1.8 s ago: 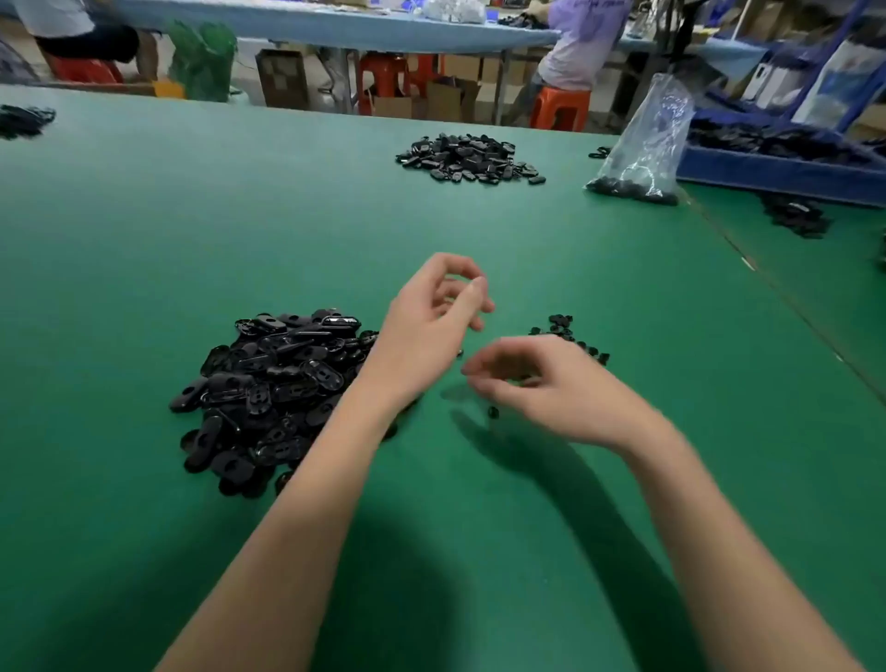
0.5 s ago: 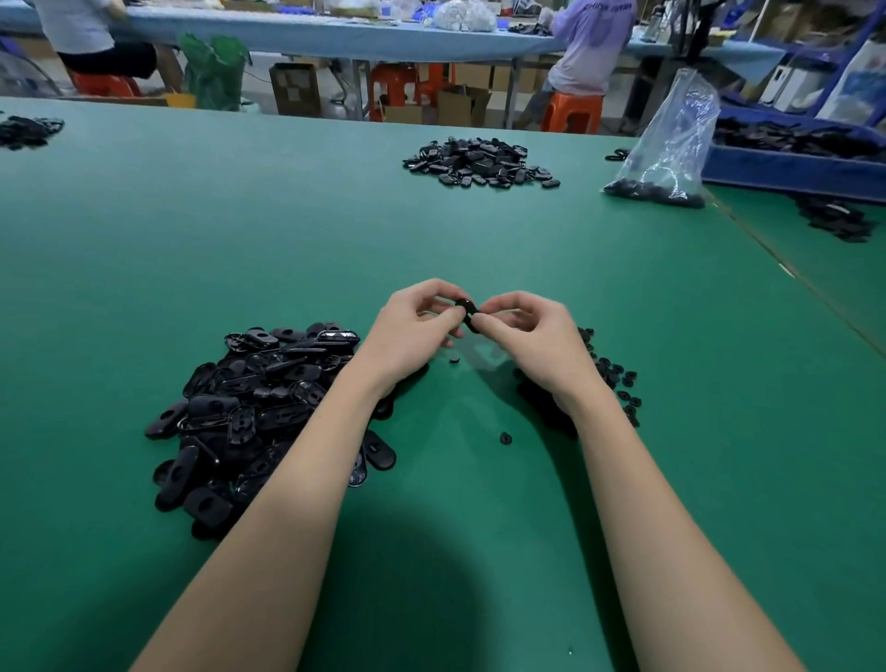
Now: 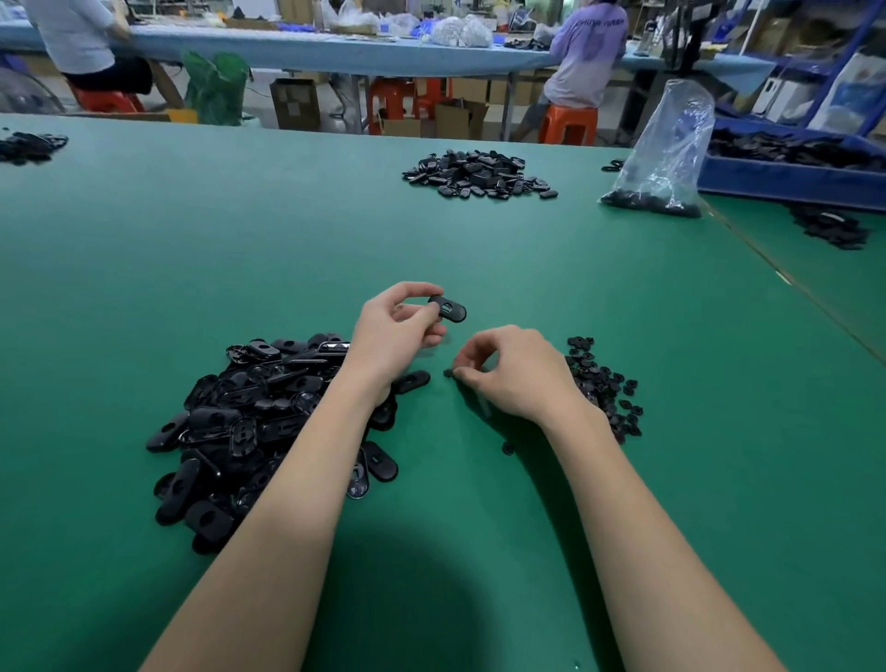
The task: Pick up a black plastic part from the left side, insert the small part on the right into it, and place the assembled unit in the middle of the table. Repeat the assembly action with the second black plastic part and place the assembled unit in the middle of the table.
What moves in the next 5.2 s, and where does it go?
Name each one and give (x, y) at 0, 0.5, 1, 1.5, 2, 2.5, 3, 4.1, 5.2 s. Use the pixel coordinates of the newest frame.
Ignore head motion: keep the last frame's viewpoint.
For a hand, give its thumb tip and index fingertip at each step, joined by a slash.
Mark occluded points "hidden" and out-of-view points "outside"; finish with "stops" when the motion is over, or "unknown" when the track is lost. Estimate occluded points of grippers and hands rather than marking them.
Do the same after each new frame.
black oval plastic part: (450, 309) (448, 300) (465, 312) (463, 312) (469, 306) (476, 312) (477, 318) (478, 327) (466, 276)
small black insert: (448, 373) (443, 373) (463, 342) (485, 307) hidden hidden hidden hidden hidden
left hand: (431, 307)/(439, 295) (431, 303)/(431, 295) (458, 312)/(455, 294) (454, 310)/(458, 296) (468, 315)/(460, 300) (470, 322)/(464, 306) (474, 329)/(476, 315) (467, 336)/(474, 323) (451, 288)/(454, 293)
right hand: (455, 365)/(459, 365) (445, 366)/(443, 367) (473, 312)/(480, 308) (483, 310)/(487, 305) (479, 310)/(484, 315) (482, 310)/(492, 307) (486, 320)/(491, 316) (516, 321)/(513, 325) (418, 380)/(411, 363)

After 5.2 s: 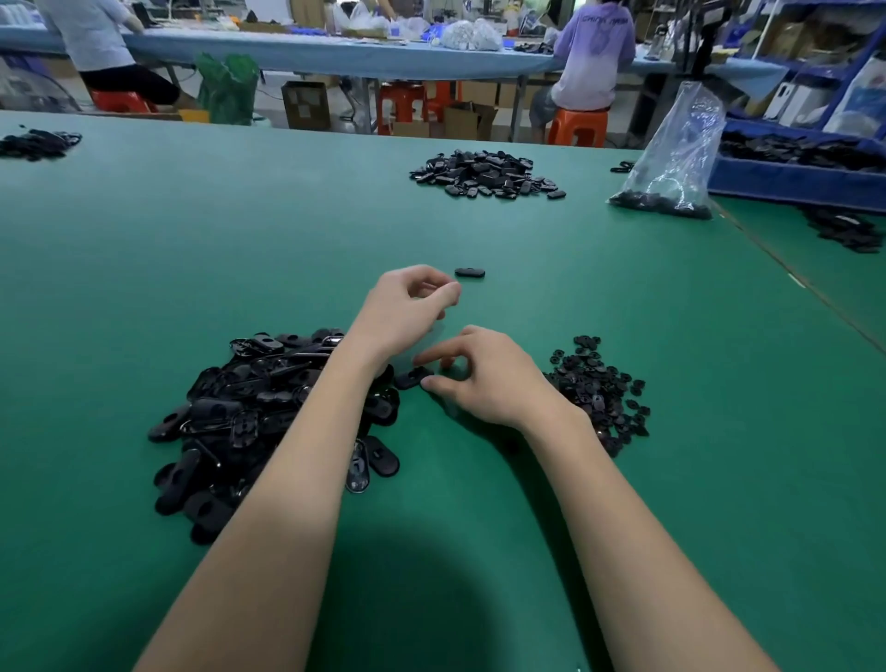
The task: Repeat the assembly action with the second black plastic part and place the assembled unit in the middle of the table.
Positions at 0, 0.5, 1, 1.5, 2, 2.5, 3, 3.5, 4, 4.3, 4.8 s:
black oval plastic part: (411, 377) (486, 339) (475, 326) (474, 327) (482, 319) stops
small black insert: hidden (523, 381) (522, 379) (497, 329) hidden hidden hidden hidden hidden hidden hidden
left hand: (455, 284)/(458, 289) (478, 330)/(485, 323) (465, 330)/(476, 306) (465, 335)/(469, 310) (475, 335)/(486, 308) (477, 338)/(484, 316) (483, 336)/(491, 314) (483, 332)/(482, 308) (480, 338)/(481, 319) (481, 335)/(480, 319) (484, 331)/(482, 317)
right hand: (420, 377)/(413, 360) (496, 332)/(494, 319) (525, 379)/(530, 373) (498, 338)/(501, 332) (494, 327)/(496, 327) (496, 331)/(500, 333) (489, 320)/(498, 324) (490, 309)/(497, 316) (490, 324)/(498, 325) stops

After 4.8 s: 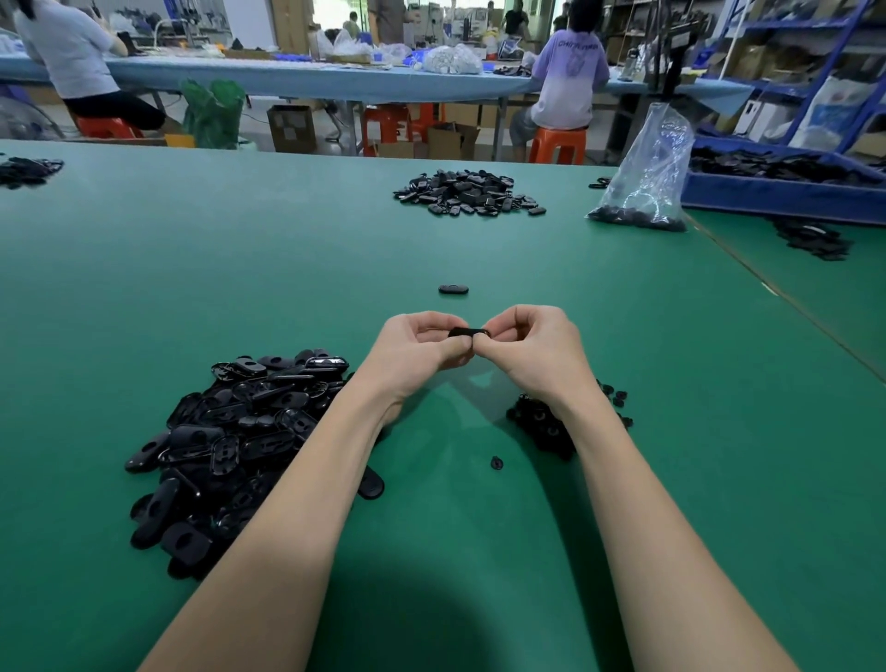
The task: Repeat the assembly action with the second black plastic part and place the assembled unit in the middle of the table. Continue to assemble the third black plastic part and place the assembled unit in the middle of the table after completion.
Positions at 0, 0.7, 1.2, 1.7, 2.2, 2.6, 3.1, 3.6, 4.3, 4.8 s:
black oval plastic part: (468, 333) (452, 283) (459, 288) stops
black oval plastic part: hidden hidden hidden hidden hidden (432, 358) (456, 346) stops
small black insert: hidden hidden hidden hidden hidden hidden hidden hidden (499, 406) (484, 350)
left hand: (467, 346)/(465, 332) (447, 289)/(446, 277) (455, 279)/(446, 264) (419, 305)/(421, 331) (427, 308)/(429, 339) (436, 328)/(447, 338) (450, 340)/(459, 337) (451, 355)/(461, 337) (459, 350)/(457, 335) (455, 353)/(463, 331)
right hand: (471, 336)/(485, 339) (495, 328)/(496, 336) (491, 341)/(490, 348) (395, 387)/(378, 361) (383, 393)/(374, 381) (450, 352)/(437, 350) (520, 377)/(517, 382) (509, 401)/(511, 399) (503, 403)/(505, 401) (489, 349)/(483, 347)

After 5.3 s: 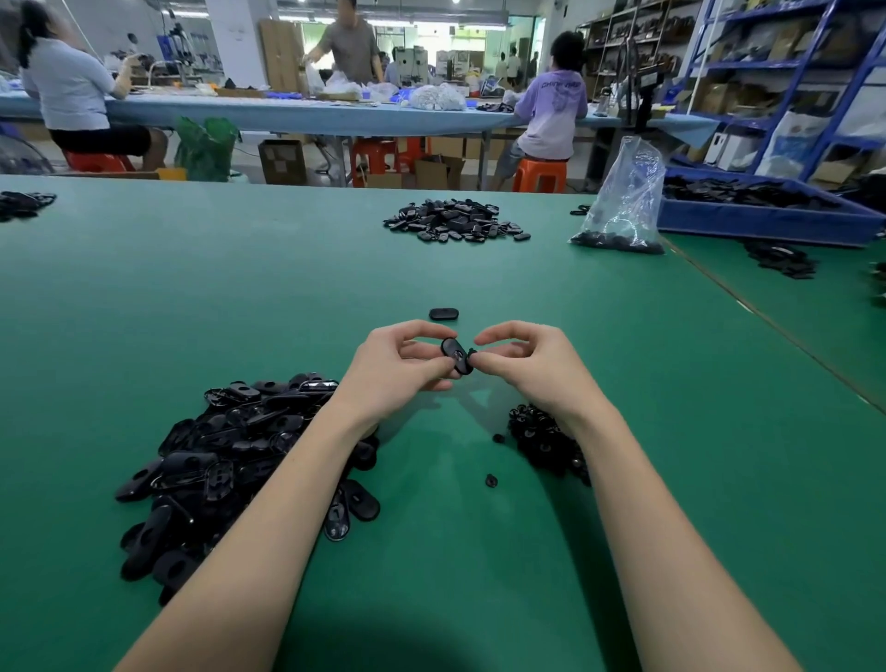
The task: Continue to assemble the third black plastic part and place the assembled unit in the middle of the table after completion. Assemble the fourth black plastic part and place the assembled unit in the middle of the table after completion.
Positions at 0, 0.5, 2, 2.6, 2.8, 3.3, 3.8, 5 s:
black oval plastic part: (457, 356) (460, 354) (451, 353) (458, 362) (457, 364) (452, 331) (451, 324) (446, 324)
left hand: (452, 365)/(456, 342) (456, 365)/(460, 339) (449, 366)/(444, 349) (457, 372)/(453, 360) (459, 375)/(454, 363) (450, 338)/(449, 325) (444, 320)/(434, 306) (354, 332)/(350, 342)
right hand: (471, 355)/(474, 346) (470, 358)/(472, 354) (459, 354)/(469, 354) (464, 367)/(478, 368) (462, 370)/(477, 371) (483, 348)/(483, 353) (476, 360)/(475, 368) (369, 434)/(371, 417)

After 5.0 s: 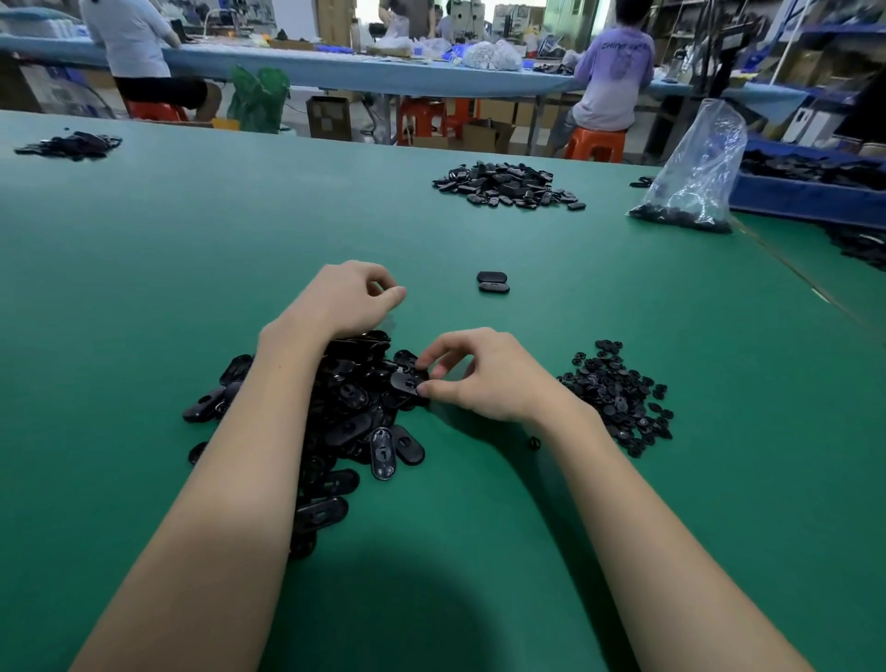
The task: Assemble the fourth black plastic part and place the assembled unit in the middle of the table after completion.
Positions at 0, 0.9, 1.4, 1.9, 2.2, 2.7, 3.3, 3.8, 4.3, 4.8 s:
black oval plastic part: (410, 380) (436, 361) (480, 335) (500, 325) (504, 322) (509, 327) (515, 316) (523, 312) stops
left hand: (405, 286)/(400, 295) (440, 312)/(430, 327) (478, 303)/(483, 306) (492, 332)/(504, 323) (499, 331)/(509, 318) (503, 337)/(512, 322) (510, 334)/(508, 311) (515, 311)/(502, 304) (510, 298)/(518, 288) (521, 306)/(525, 294)
right hand: (416, 386)/(418, 370) (442, 371)/(443, 359) (482, 342)/(486, 336) (540, 347)/(540, 334) (584, 364)/(567, 353) (582, 360)/(569, 352) (531, 316)/(534, 310) (533, 310)/(536, 305) stops

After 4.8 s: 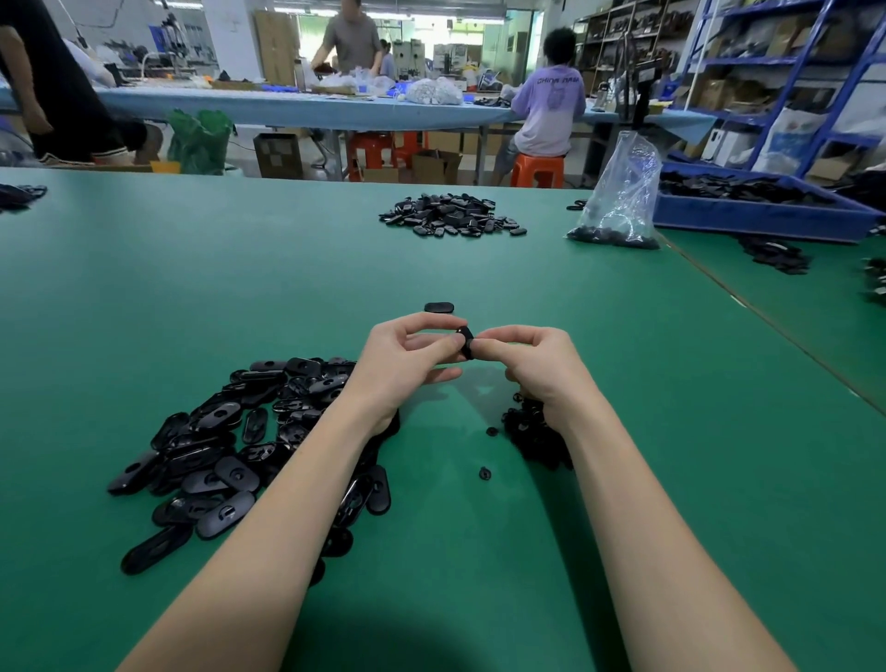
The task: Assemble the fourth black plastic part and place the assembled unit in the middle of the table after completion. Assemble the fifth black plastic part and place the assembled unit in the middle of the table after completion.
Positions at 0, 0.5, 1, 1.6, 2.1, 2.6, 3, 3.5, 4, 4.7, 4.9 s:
black oval plastic part: (464, 342) (456, 341) (454, 344) (457, 344) (442, 297) (438, 315) stops
black oval plastic part: hidden hidden hidden hidden hidden hidden hidden (434, 363) (452, 367) (455, 353) (451, 350)
left hand: (462, 338)/(465, 326) (451, 347)/(457, 331) (454, 355)/(449, 341) (452, 360)/(454, 339) (438, 302)/(437, 291) (426, 299)/(417, 300) (401, 311)/(399, 318) (419, 319)/(429, 315) (452, 351)/(455, 344) (442, 364)/(451, 346) (442, 359)/(445, 346)
right hand: (470, 341)/(477, 343) (465, 334)/(476, 344) (460, 346)/(471, 350) (467, 344)/(475, 344) (486, 345)/(488, 357) (470, 368)/(469, 370) (396, 395)/(390, 381) (449, 353)/(447, 358) (486, 406)/(492, 401) (480, 406)/(484, 405) (463, 366)/(465, 365)

